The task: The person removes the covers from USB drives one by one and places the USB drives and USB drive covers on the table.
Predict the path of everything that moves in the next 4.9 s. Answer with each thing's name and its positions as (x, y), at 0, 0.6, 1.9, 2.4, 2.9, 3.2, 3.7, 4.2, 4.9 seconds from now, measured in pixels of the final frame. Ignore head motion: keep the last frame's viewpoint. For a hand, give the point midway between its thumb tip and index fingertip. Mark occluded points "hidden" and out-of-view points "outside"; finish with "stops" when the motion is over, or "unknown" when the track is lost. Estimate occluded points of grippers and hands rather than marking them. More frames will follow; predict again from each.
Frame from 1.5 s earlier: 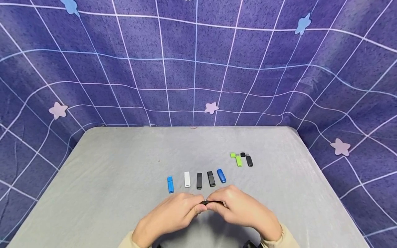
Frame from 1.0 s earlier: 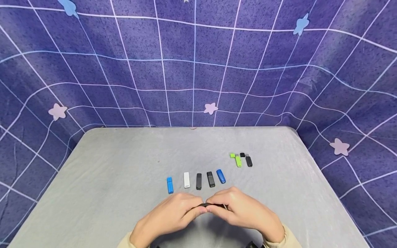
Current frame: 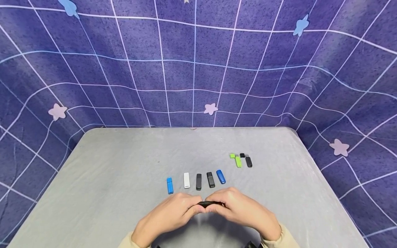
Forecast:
black USB drive: (213, 203) (211, 197) (212, 193) (213, 195) (248, 171) (243, 171) (237, 169) (234, 169) (236, 162)
black USB drive cover: (202, 203) (203, 196) (204, 192) (203, 196) (182, 190) (170, 186) (176, 179) (183, 183) (195, 170)
left hand: (195, 212) (197, 205) (196, 199) (194, 204) (165, 189) (176, 186) (178, 181) (185, 185) (193, 171)
right hand: (200, 210) (199, 201) (200, 198) (203, 202) (240, 176) (237, 177) (231, 174) (230, 173) (231, 163)

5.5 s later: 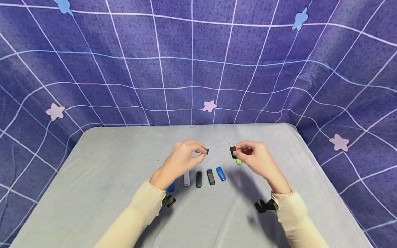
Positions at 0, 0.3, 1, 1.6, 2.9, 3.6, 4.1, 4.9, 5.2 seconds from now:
black USB drive: (233, 151) (233, 149) (232, 147) (230, 148) (227, 156) stops
black USB drive cover: (207, 151) (208, 143) (216, 145) (218, 146) (220, 153) stops
left hand: (201, 153) (206, 143) (213, 145) (215, 146) (216, 153) (217, 154) (217, 155) (216, 153) (210, 160)
right hand: (230, 152) (229, 150) (230, 146) (227, 147) (226, 154) (225, 157) (225, 157) (227, 159) (223, 167)

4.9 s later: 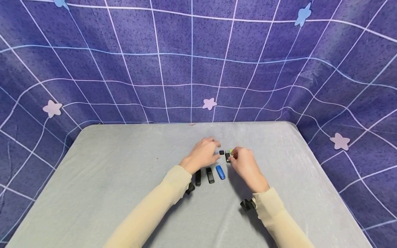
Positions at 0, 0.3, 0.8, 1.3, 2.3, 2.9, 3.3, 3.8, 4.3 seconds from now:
dark blue USB drive: (220, 172) (220, 172) (220, 172) (220, 172) (221, 172) (224, 175) (224, 177) (224, 183) (211, 197)
left hand: (216, 152) (209, 158) (204, 167) (198, 181) (187, 196) (185, 198) (183, 196) (186, 194) (198, 201)
right hand: (227, 157) (223, 165) (221, 171) (218, 172) (216, 175) (219, 179) (221, 181) (219, 186) (205, 200)

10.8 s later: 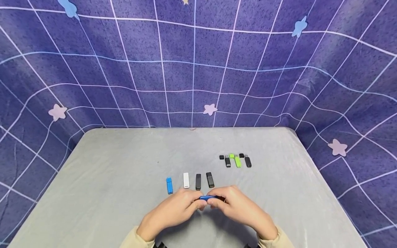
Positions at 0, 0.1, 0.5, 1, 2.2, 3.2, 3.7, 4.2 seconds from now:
left hand: (201, 206) (202, 206) (202, 206) (201, 210) (200, 210) stops
right hand: (202, 202) (202, 203) (204, 204) (206, 208) (206, 209) (203, 213) stops

